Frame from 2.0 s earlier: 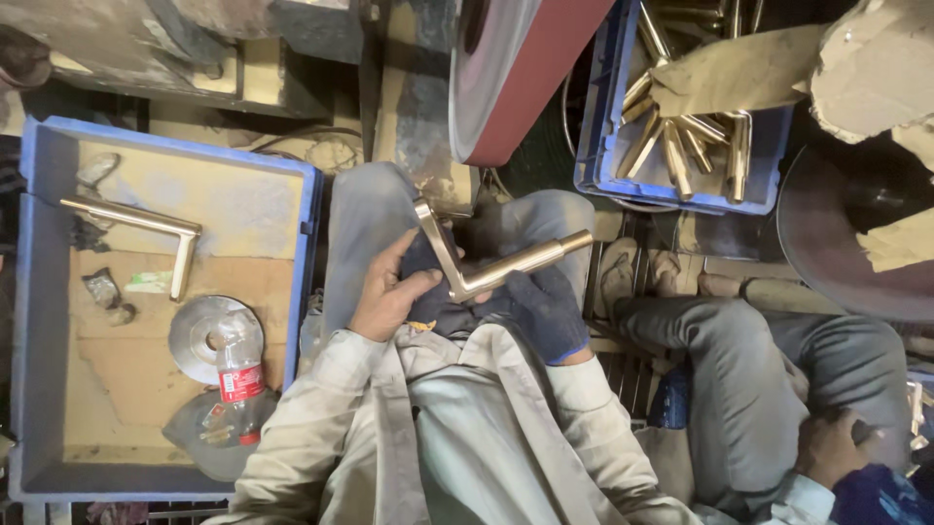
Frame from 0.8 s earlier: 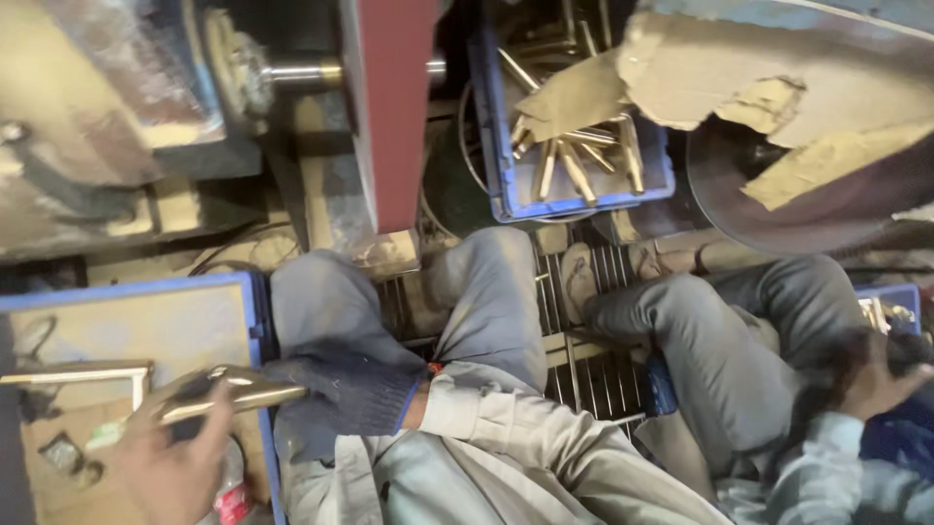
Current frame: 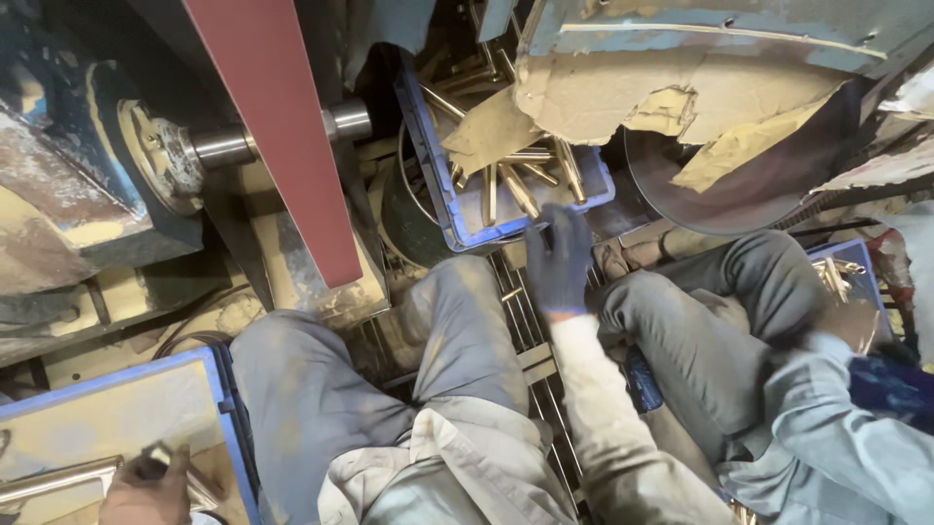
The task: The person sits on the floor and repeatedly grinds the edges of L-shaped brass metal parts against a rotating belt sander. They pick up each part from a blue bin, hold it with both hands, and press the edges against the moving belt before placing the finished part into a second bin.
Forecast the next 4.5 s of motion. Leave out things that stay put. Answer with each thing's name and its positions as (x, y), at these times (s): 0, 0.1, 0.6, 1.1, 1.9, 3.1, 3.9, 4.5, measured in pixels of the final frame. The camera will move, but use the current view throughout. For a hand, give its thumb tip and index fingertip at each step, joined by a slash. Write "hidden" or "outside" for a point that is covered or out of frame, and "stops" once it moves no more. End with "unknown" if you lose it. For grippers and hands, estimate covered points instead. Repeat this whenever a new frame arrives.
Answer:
L-shaped brass part: (515, 184) (515, 184) (515, 184) (531, 188) (553, 262) (432, 329) (424, 273) (407, 254)
left hand: (185, 444)/(154, 462) (182, 427)/(156, 442) (273, 371)/(252, 354) (264, 373)/(249, 374) (276, 399)/(238, 377) (324, 375)/(318, 353) (333, 318)/(337, 300) (321, 303)/(326, 291)
right hand: (530, 230)/(547, 210) (525, 212)/(551, 182) (510, 200)/(514, 181) (522, 170)/(562, 153) (609, 199)/(589, 196) (391, 362)/(391, 349) (390, 296)/(389, 270) (374, 277)/(377, 259)

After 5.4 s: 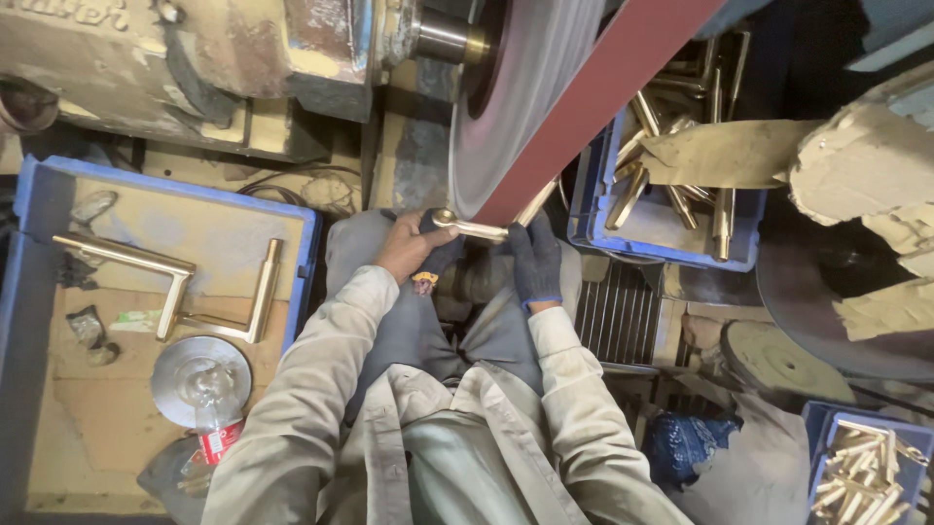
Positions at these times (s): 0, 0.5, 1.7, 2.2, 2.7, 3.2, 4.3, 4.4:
L-shaped brass part: (521, 220) (530, 217) (519, 220) (531, 219) (509, 239) (547, 222) (515, 237) (515, 233)
left hand: (454, 231)/(459, 220) (461, 233)/(464, 224) (447, 236)/(448, 222) (465, 236)/(466, 226) (459, 236)/(459, 227) (483, 246)/(480, 231) (473, 232)/(475, 227) (472, 228)/(472, 224)
right hand: (515, 226)/(519, 206) (523, 226)/(525, 203) (510, 230)/(512, 207) (529, 231)/(536, 210) (524, 230)/(529, 208) (548, 238)/(553, 219) (536, 221)/(533, 215) (535, 217)/(533, 211)

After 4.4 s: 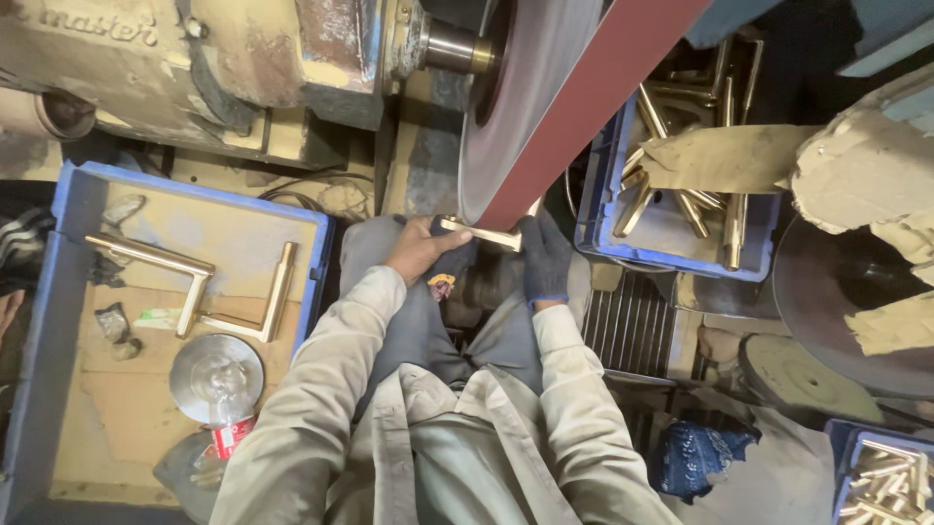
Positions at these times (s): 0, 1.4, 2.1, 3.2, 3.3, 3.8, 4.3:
L-shaped brass part: (509, 239) (507, 233) (509, 234) (501, 230) (500, 231) (545, 248) (567, 265)
left hand: (467, 235)/(468, 231) (469, 228)/(469, 223) (474, 232)/(474, 227) (465, 228)/(463, 221) (463, 230)/(462, 223) (466, 274)/(475, 244) (482, 288)/(490, 253)
right hand: (529, 223)/(528, 217) (530, 208)/(518, 213) (520, 233)/(524, 228) (524, 211)/(509, 216) (521, 210)/(506, 220) (540, 259)/(541, 243) (562, 274)/(576, 244)

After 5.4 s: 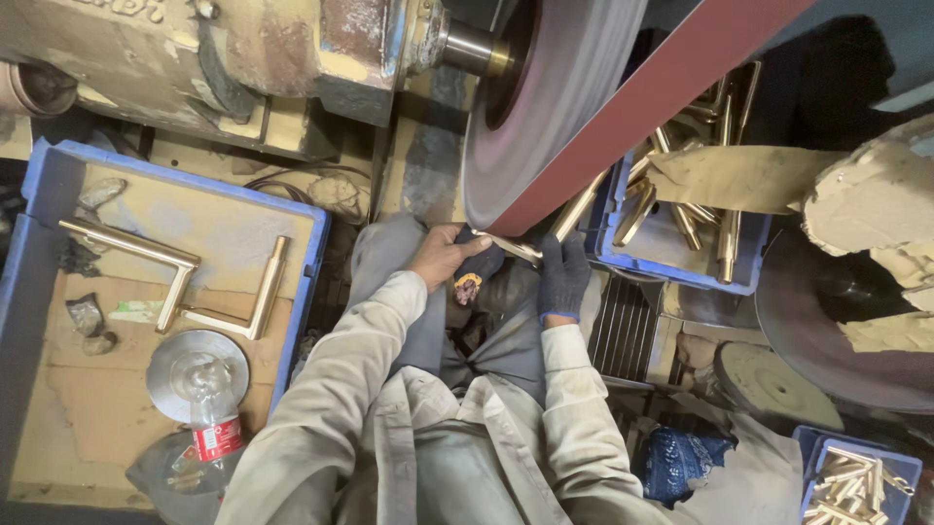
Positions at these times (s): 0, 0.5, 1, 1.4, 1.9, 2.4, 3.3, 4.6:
L-shaped brass part: (556, 236) (558, 233) (558, 246) (550, 233) (518, 247) (544, 240) (519, 246) (506, 245)
left hand: (488, 240)/(489, 242) (485, 238)/(487, 247) (482, 256)/(486, 249) (480, 246)/(484, 242) (477, 239)/(478, 245) (479, 253)/(481, 243) (471, 245)/(474, 237) (457, 240)/(461, 233)
right hand: (549, 239)/(550, 235) (551, 234)/(554, 227) (552, 249)/(553, 240) (545, 248)/(546, 240) (541, 222)/(535, 227) (550, 237)/(549, 236) (540, 228)/(540, 223) (530, 228)/(535, 211)

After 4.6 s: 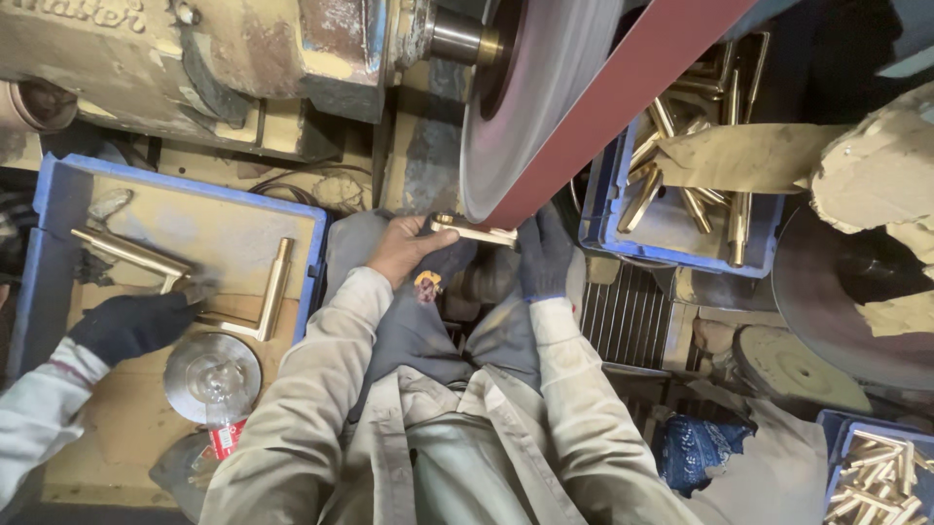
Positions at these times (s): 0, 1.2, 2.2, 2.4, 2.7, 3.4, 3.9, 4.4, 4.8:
L-shaped brass part: (502, 238) (525, 272) (530, 304) (535, 284) (538, 258) (529, 244) (512, 245) (492, 242) (481, 239)
left hand: (453, 235)/(457, 229) (441, 245)/(451, 242) (455, 262)/(462, 250) (458, 261)/(467, 249) (469, 248)/(476, 243) (469, 232)/(474, 234) (454, 233)/(460, 231) (434, 231)/(440, 238) (421, 230)/(427, 238)
right hand: (526, 219)/(530, 201) (528, 265)/(530, 264) (555, 278)/(543, 277) (551, 247)/(544, 253) (548, 227)/(537, 227) (537, 225)/(526, 209) (535, 217)/(519, 217) (515, 220)/(505, 225) (507, 215)/(495, 222)

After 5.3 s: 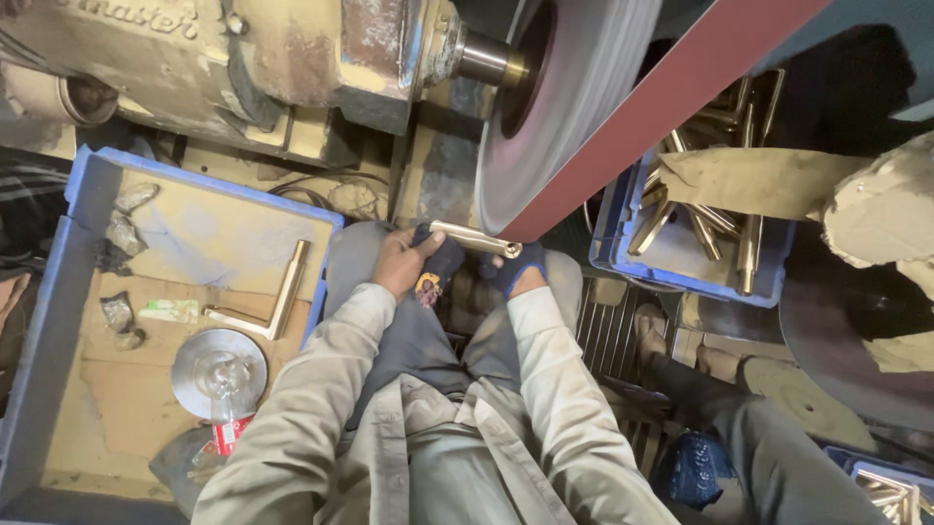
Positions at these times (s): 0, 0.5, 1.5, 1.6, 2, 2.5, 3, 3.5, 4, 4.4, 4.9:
L-shaped brass part: (498, 248) (526, 256) (509, 325) (500, 332) (494, 333) (498, 328) (497, 323) (504, 298) (516, 290) (522, 363) (522, 323)
left hand: (441, 235)/(448, 237) (472, 241)/(478, 241) (462, 258)/(471, 252) (461, 262)/(471, 255) (476, 258)/(483, 258) (488, 260)/(498, 259) (484, 249)/(496, 253) (478, 240)/(491, 250) (479, 246)/(488, 254) (486, 294)/(493, 298) (481, 262)/(484, 258)
right hand: (519, 224)/(507, 227) (542, 238)/(533, 240) (539, 310)/(523, 309) (535, 320)/(518, 322) (525, 327)/(507, 329) (529, 327)/(514, 322) (530, 323)/(515, 321) (543, 294)/(531, 292) (558, 280)/(548, 281) (564, 355)/(541, 343) (568, 324)/(551, 315)

